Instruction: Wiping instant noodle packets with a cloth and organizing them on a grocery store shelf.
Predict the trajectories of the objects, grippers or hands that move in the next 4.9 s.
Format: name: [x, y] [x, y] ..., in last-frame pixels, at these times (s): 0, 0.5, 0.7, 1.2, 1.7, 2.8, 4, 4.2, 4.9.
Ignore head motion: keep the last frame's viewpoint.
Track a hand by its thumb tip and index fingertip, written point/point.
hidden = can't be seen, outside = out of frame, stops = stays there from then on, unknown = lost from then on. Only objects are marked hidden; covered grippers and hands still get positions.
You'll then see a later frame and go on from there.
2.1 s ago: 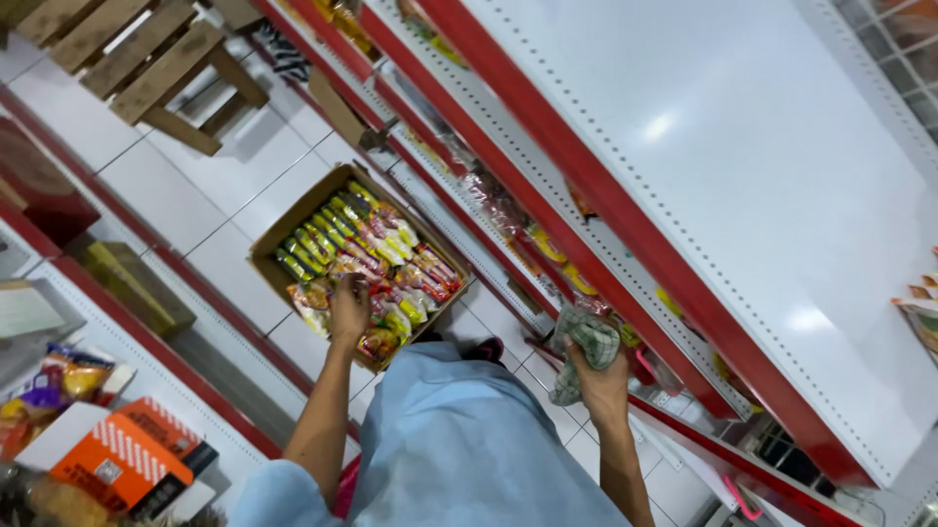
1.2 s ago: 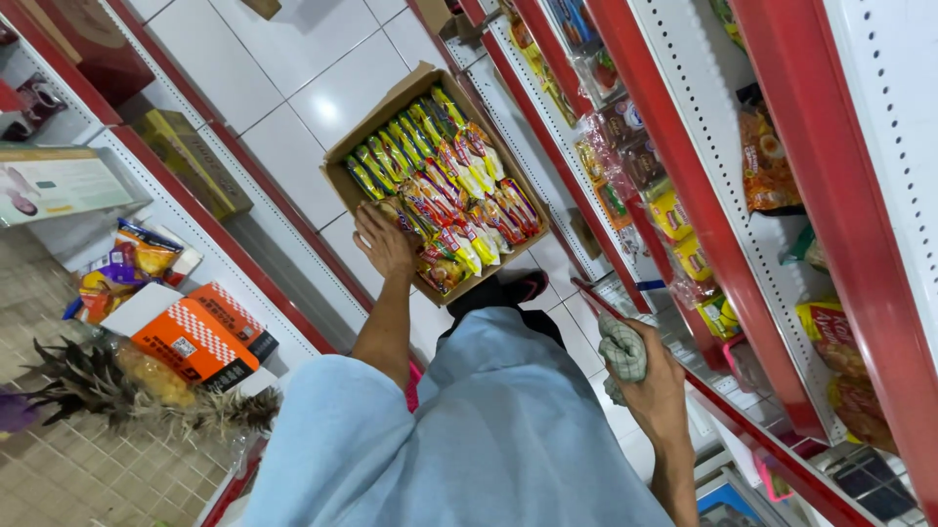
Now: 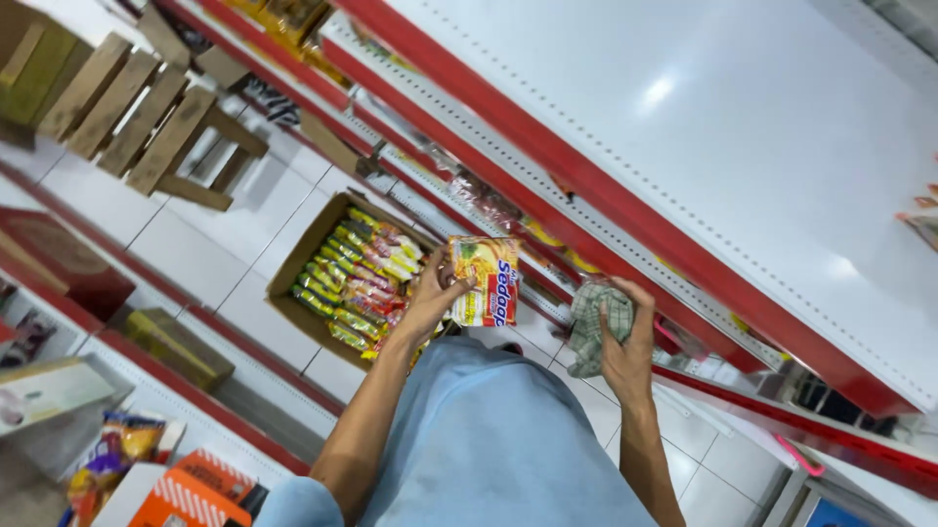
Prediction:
green checked cloth: [596, 325] [770, 416] [796, 440] [845, 435] [823, 433] [821, 420] [853, 423] [850, 425] [818, 366]
Mie Sedaap noodle packet: [484, 281] [709, 360] [734, 382] [751, 389] [738, 394] [752, 406] [760, 376] [758, 382] [769, 356]
left hand: [473, 277]/[458, 246] [698, 363]/[715, 312] [722, 382]/[733, 343] [714, 400]/[758, 354] [714, 414]/[756, 370] [758, 409]/[761, 379] [744, 320]/[744, 332] [743, 315]/[743, 341] [748, 307]/[772, 325]
right hand: [599, 305]/[616, 284] [776, 378]/[783, 372] [805, 403]/[807, 404] [791, 419]/[821, 389] [782, 404]/[786, 392] [772, 408]/[790, 390] [848, 377]/[842, 373] [848, 380]/[839, 374] [754, 372]/[816, 347]

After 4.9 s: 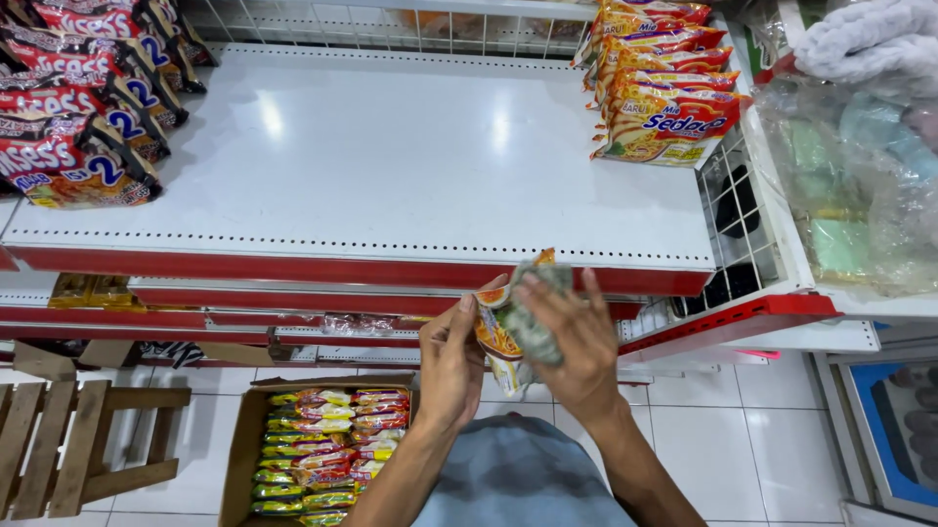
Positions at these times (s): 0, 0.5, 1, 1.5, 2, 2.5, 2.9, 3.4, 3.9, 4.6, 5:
green checked cloth: [536, 310] [544, 316] [512, 336] [516, 349] [563, 380] [582, 369] [624, 363] [629, 352] [674, 296] [555, 312] [530, 352]
Mie Sedaap noodle packet: [509, 325] [512, 324] [518, 301] [518, 293] [491, 284] [509, 289] [533, 332] [535, 356] [534, 327] [524, 322] [527, 299]
left hand: [468, 300]/[504, 300] [470, 296]/[508, 286] [464, 277]/[511, 259] [464, 265]/[501, 241] [404, 267]/[433, 230] [415, 302]/[443, 273] [459, 312]/[449, 246] [523, 323]/[524, 314] [491, 275]/[508, 298] [489, 292]/[512, 284] [473, 266]/[502, 276]
right hand: [508, 343]/[519, 300] [510, 341]/[531, 298] [468, 395]/[498, 324] [471, 388]/[480, 339] [582, 336]/[575, 321] [562, 339]/[568, 326] [584, 365]/[594, 341] [592, 357]/[599, 332] [647, 272]/[666, 254] [528, 323]/[545, 288] [489, 378]/[490, 359]

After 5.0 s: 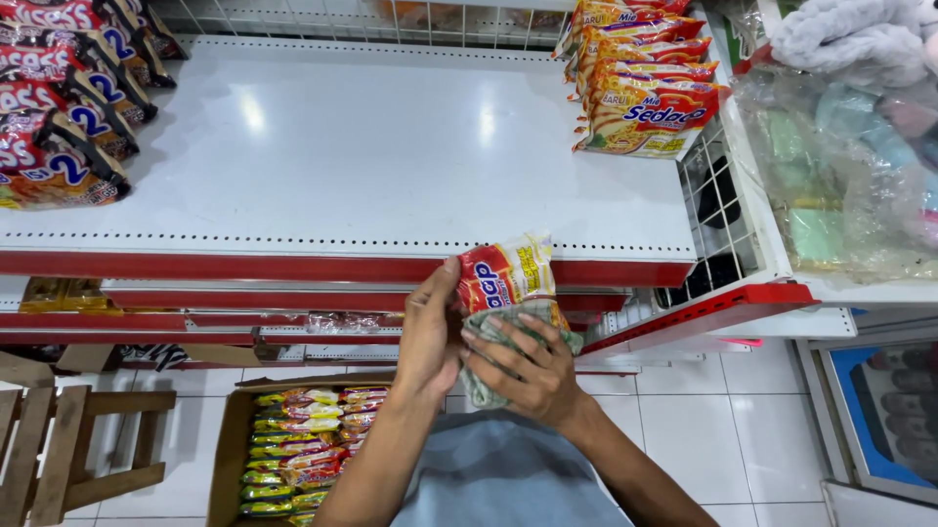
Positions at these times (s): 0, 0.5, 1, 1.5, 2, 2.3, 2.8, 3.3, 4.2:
green checked cloth: [513, 348] [544, 293] [567, 375] [600, 358] [577, 338] [517, 307] [477, 349] [480, 366] [581, 366]
Mie Sedaap noodle packet: [509, 296] [505, 293] [515, 299] [519, 304] [493, 316] [490, 325] [513, 310] [485, 291] [455, 273]
left hand: [453, 263]/[483, 272] [453, 268]/[483, 269] [436, 258]/[467, 262] [448, 285]/[460, 258] [432, 316]/[494, 285] [440, 316]/[502, 296] [486, 334]/[512, 313] [422, 299]/[496, 290] [427, 275]/[471, 248]
right hand: [473, 375]/[472, 357] [517, 301]/[543, 258] [596, 339]/[569, 292] [553, 345]/[586, 318] [565, 370]/[586, 291] [477, 360]/[494, 291] [449, 391]/[458, 332] [451, 407]/[446, 370] [582, 369]/[582, 343]

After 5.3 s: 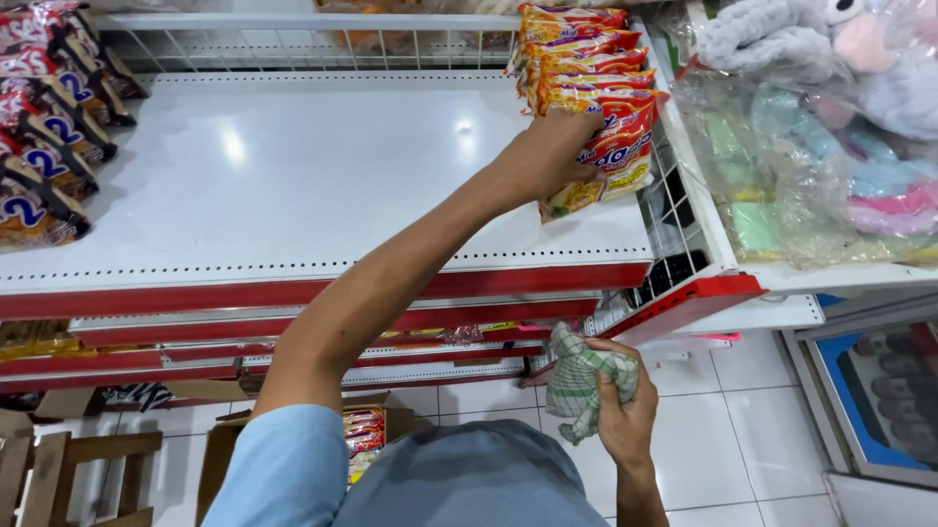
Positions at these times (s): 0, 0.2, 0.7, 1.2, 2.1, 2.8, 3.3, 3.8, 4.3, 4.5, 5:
green checked cloth: [583, 381] [588, 387] [588, 394] [577, 390] [426, 417] [384, 438] [400, 427] [467, 387] [561, 372] [570, 363] [564, 352]
Mie Sedaap noodle packet: [598, 170] [617, 161] [614, 150] [602, 153] hidden hidden hidden [612, 154] stops
Mie Sedaap noodle packet: hidden hidden hidden hidden hidden [337, 502] [313, 469] [410, 336] [494, 342] [500, 350] [477, 324]
left hand: [606, 176]/[597, 134] [610, 170]/[614, 138] [599, 153]/[619, 107] [583, 161]/[580, 104] [256, 498]/[257, 495] [343, 486]/[325, 508] [299, 498]/[283, 495] [399, 369]/[375, 331] [472, 347]/[473, 336] [477, 349]/[475, 341] [448, 327]/[457, 325]
right hand: [602, 364]/[594, 344] [597, 375]/[593, 353] [588, 386]/[586, 357] [572, 387]/[568, 356] [418, 411]/[399, 392] [385, 437]/[366, 414] [394, 399]/[382, 379] [448, 346]/[454, 332] [546, 336]/[549, 339] [551, 337]/[555, 333] [556, 320]/[555, 320]

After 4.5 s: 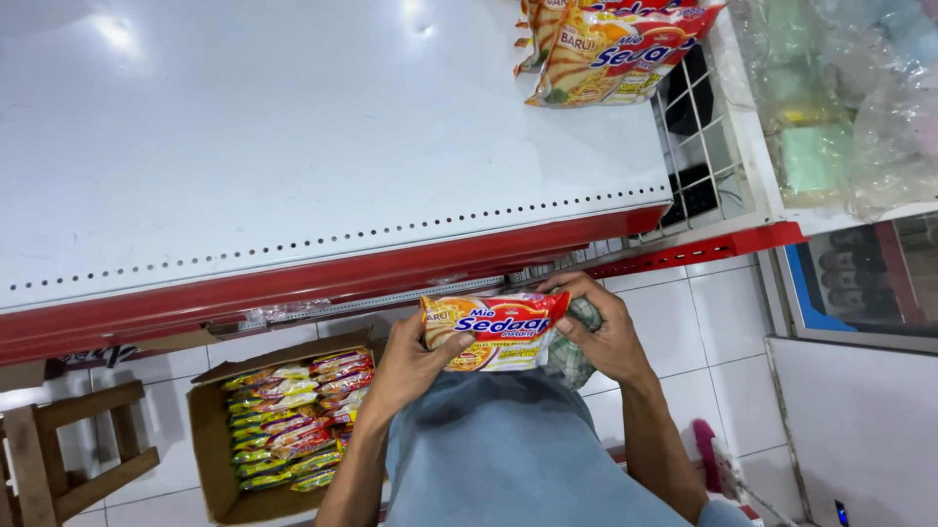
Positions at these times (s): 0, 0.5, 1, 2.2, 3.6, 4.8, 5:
green checked cloth: [576, 344] [569, 335] [543, 366] [559, 361] [599, 315] [573, 342] [527, 371]
Mie Sedaap noodle packet: [494, 331] [464, 301] [472, 288] [497, 319] [444, 296] [437, 298] [423, 295]
left hand: [467, 332]/[463, 317] [431, 312]/[439, 302] [405, 304]/[438, 300] [488, 337]/[486, 298] [433, 301]/[439, 275] [354, 294]/[458, 246] [322, 309]/[426, 224]
right hand: [553, 315]/[556, 308] [559, 298]/[556, 295] [551, 327]/[546, 314] [534, 347]/[532, 304] [564, 289]/[573, 267] [538, 306]/[542, 301] [521, 325]/[514, 325]

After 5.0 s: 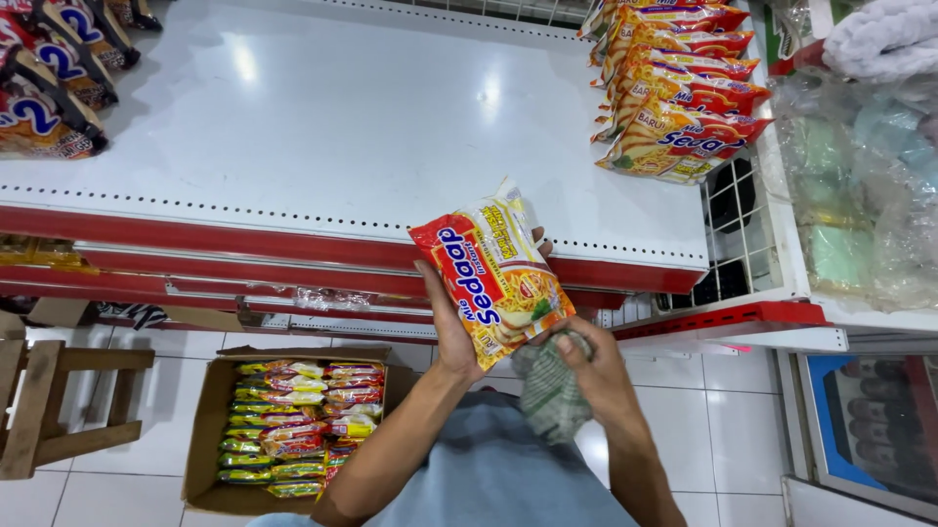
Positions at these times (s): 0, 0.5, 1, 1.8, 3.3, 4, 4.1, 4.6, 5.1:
green checked cloth: [553, 386] [598, 364] [518, 324] [524, 323] [524, 362] [531, 352] [529, 337] [582, 354] [630, 367]
Mie Sedaap noodle packet: [492, 277] [486, 290] [510, 318] [518, 335] [517, 297] [541, 307] [532, 311] [506, 306] [539, 320]
left hand: [414, 262]/[507, 223] [411, 266]/[500, 235] [471, 304]/[526, 292] [494, 312]/[534, 318] [465, 263]/[529, 259] [516, 307]/[531, 290] [516, 324]/[523, 294] [477, 290]/[491, 237] [491, 293]/[514, 272]
right hand: [556, 342]/[549, 343] [617, 320]/[614, 320] [483, 366]/[515, 301] [499, 336]/[522, 299] [490, 391]/[490, 365] [506, 365]/[549, 319] [497, 360]/[524, 307] [551, 359]/[568, 306] [601, 354]/[616, 307]

